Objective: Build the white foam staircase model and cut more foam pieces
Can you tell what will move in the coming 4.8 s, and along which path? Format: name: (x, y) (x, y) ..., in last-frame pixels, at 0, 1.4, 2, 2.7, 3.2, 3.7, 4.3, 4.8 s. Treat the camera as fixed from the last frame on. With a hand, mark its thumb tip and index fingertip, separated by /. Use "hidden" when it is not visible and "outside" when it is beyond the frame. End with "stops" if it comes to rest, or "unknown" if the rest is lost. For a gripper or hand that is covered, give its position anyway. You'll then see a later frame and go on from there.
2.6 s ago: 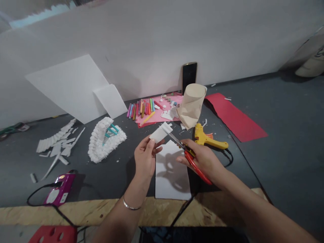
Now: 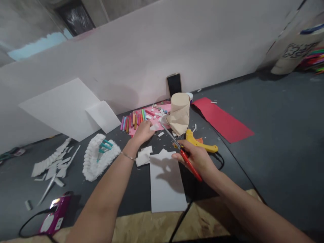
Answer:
red and yellow handled scissors: (180, 148) (185, 148) (178, 159) (184, 150) (182, 152) (184, 151) (189, 149) (186, 150)
small white foam piece: (154, 127) (158, 156) (163, 169) (154, 158) (164, 159) (165, 158) (167, 156) (162, 153)
left hand: (152, 130)/(153, 128) (155, 162)/(153, 154) (160, 176)/(160, 167) (155, 161)/(154, 161) (167, 162)/(161, 155) (165, 162)/(164, 157) (162, 161)/(163, 153) (154, 156)/(156, 151)
right hand: (171, 153)/(175, 147) (174, 154)/(175, 144) (167, 172)/(168, 157) (176, 158)/(177, 147) (171, 160)/(173, 148) (171, 158)/(174, 147) (174, 154)/(178, 142) (173, 157)/(177, 144)

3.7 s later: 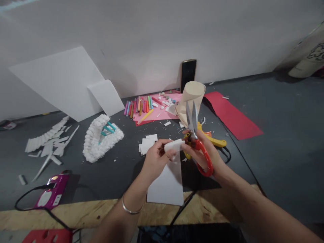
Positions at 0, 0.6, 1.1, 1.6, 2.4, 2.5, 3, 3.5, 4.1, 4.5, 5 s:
red and yellow handled scissors: (195, 140) (202, 138) (199, 138) (189, 146) (201, 138) (199, 138) (200, 140) (188, 146) (185, 150) stops
small white foam piece: (174, 145) (176, 143) (171, 139) (160, 131) (176, 144) (176, 144) (174, 144) (160, 132) (158, 132) stops
left hand: (176, 148)/(172, 144) (172, 148)/(172, 140) (164, 141)/(164, 138) (152, 138)/(152, 133) (167, 143)/(169, 137) (168, 143)/(170, 138) (168, 144)/(167, 137) (156, 136)/(153, 132) stops
right hand: (181, 145)/(184, 135) (185, 142)/(189, 131) (184, 145)/(188, 133) (178, 151)/(181, 141) (185, 144)/(188, 132) (185, 145)/(189, 133) (183, 146)/(188, 133) (178, 152)/(181, 139) (174, 155)/(178, 146) stops

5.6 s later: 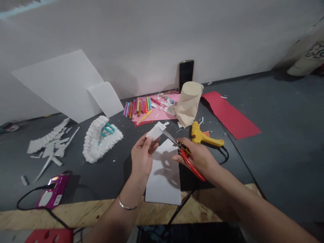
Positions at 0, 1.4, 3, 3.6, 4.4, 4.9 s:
red and yellow handled scissors: (181, 149) (184, 148) (190, 138) (193, 137) (194, 139) (191, 140)
small white foam piece: (155, 132) (138, 143) hidden (140, 137) stops
left hand: (153, 137)/(150, 137) (133, 146)/(132, 144) unknown
right hand: (171, 154)/(176, 146) (174, 152)/(178, 147) (180, 142)/(181, 137) (181, 141)/(182, 132) (179, 144)/(184, 132) (176, 147)/(181, 134)

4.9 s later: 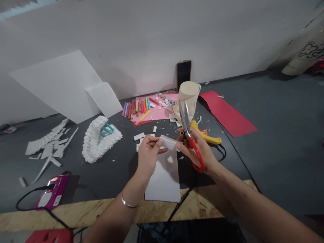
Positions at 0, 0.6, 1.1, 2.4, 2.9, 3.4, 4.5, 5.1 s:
red and yellow handled scissors: (189, 138) (190, 137) (189, 137) (179, 147) (180, 146) (178, 149) stops
small white foam piece: (169, 142) (171, 143) (172, 145) (147, 131) (147, 130) (148, 131) stops
left hand: (163, 139)/(158, 142) (168, 143)/(168, 141) (167, 142)/(169, 139) (144, 133)/(145, 129) (144, 133)/(144, 129) (145, 133)/(145, 129) stops
right hand: (174, 145)/(179, 133) (175, 145)/(180, 131) (176, 146)/(179, 132) (171, 154)/(174, 143) (172, 154)/(174, 145) (170, 157)/(173, 149) (170, 156)/(173, 150) (171, 154)/(174, 152)

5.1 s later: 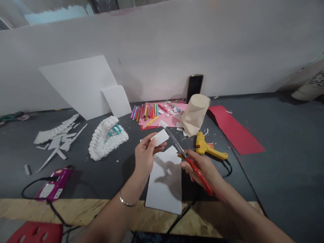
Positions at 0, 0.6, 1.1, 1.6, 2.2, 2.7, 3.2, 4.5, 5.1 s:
red and yellow handled scissors: (187, 158) (190, 155) (190, 152) (192, 148) (198, 145) (198, 147) (194, 150) (196, 152) (197, 148)
small white foam piece: (160, 138) (146, 144) (147, 139) stops
small white foam piece: hidden hidden hidden (176, 114) (167, 122) (178, 152) stops
left hand: (157, 137)/(156, 134) (144, 141)/(144, 137) (143, 132)/(142, 134) (176, 114)/(175, 113) (164, 124)/(160, 125) (175, 151)/(169, 152) (171, 151)/(171, 148) (168, 147)/(166, 148) (173, 151)/(172, 144)
right hand: (178, 162)/(181, 160) (181, 159)/(182, 154) (180, 154)/(181, 152) (183, 150)/(183, 148) (189, 144)/(188, 145) (184, 152)/(188, 142) (180, 156)/(185, 145) (180, 160)/(184, 147) (185, 156)/(186, 144)

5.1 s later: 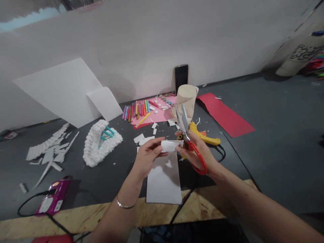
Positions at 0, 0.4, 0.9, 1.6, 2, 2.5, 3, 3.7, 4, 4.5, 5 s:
red and yellow handled scissors: (188, 140) (189, 138) (190, 137) (191, 139) (190, 139) (182, 146) (190, 137) (188, 139) (190, 138) (190, 142) (179, 150)
small white foam piece: (171, 145) (170, 144) (171, 144) (171, 145) (170, 145) (153, 132) (172, 144) (173, 150) (174, 148) (158, 138) (154, 135)
left hand: (163, 147)/(163, 139) (163, 146)/(162, 139) (164, 147)/(164, 140) (165, 150)/(165, 142) (166, 149)/(167, 142) (148, 138)/(145, 132) (167, 149)/(167, 141) (170, 155)/(171, 145) (168, 153)/(169, 143) (157, 142)/(154, 143) (153, 141)/(149, 141)
right hand: (177, 149)/(177, 137) (176, 146)/(178, 135) (177, 144)/(179, 134) (177, 145)/(179, 134) (177, 145)/(179, 135) (173, 151)/(176, 139) (176, 145)/(180, 134) (179, 146)/(177, 137) (179, 145)/(179, 135) (178, 149)/(182, 135) (169, 158)/(173, 145)

